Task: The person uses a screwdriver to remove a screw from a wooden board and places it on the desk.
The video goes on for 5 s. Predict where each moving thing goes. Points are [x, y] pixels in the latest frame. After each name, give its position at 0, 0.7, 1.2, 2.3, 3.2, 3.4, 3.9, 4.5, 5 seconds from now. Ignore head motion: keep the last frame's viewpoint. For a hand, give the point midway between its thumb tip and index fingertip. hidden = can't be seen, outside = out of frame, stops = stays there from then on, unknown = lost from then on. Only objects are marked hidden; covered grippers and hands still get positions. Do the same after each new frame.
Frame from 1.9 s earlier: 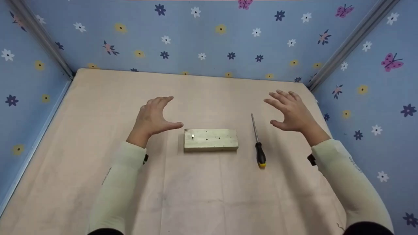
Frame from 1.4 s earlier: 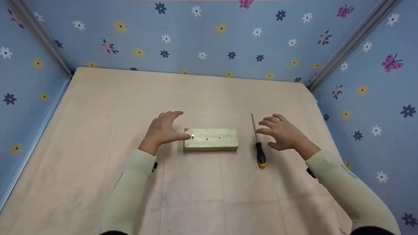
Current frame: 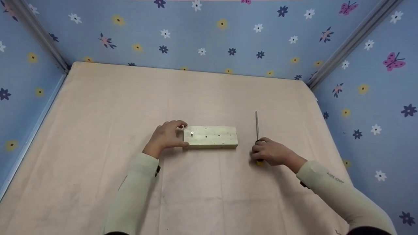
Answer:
black and yellow screwdriver: [258, 142] [257, 139] [254, 124] [241, 107] [211, 114] [208, 114] [206, 114] [204, 115] [201, 114]
right hand: [252, 153] [249, 153] [244, 134] [233, 104] [215, 102] [211, 102] [208, 103] [206, 103] [200, 100]

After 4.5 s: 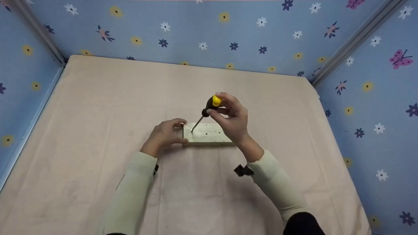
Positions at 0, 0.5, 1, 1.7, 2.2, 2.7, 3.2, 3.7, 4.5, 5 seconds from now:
right hand: [207, 101] [201, 97] [199, 96] [199, 98] [200, 96] [201, 97] [202, 96] [200, 96] [204, 95] [204, 94]

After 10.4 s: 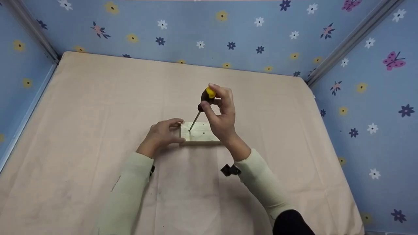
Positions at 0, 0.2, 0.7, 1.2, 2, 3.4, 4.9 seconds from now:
black and yellow screwdriver: [201, 108] [201, 108] [201, 108] [200, 107] [201, 106] [201, 105] [212, 101]
right hand: [201, 91] [204, 91] [203, 91] [201, 92] [204, 90] [204, 88] [216, 76]

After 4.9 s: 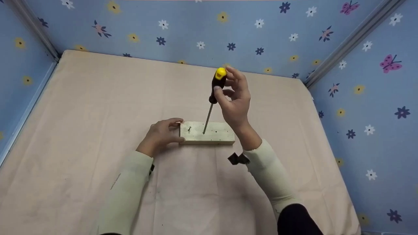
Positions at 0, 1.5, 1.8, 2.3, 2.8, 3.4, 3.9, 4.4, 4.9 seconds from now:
black and yellow screwdriver: [213, 100] [258, 82] [264, 85] [269, 89] [270, 96] [269, 108] [269, 116] [269, 121] [267, 124]
right hand: [217, 75] [259, 53] [264, 56] [268, 63] [267, 70] [264, 83] [263, 93] [262, 99] [259, 103]

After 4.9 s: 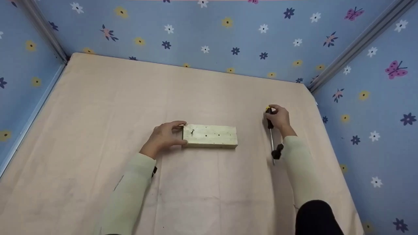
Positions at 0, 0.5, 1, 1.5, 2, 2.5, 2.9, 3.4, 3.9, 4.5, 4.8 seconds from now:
left hand: [183, 130] [183, 130] [183, 130] [183, 130] [184, 130] [183, 130] [187, 126] stops
right hand: [263, 107] [262, 110] [264, 108] [259, 106] [239, 120] [226, 131] stops

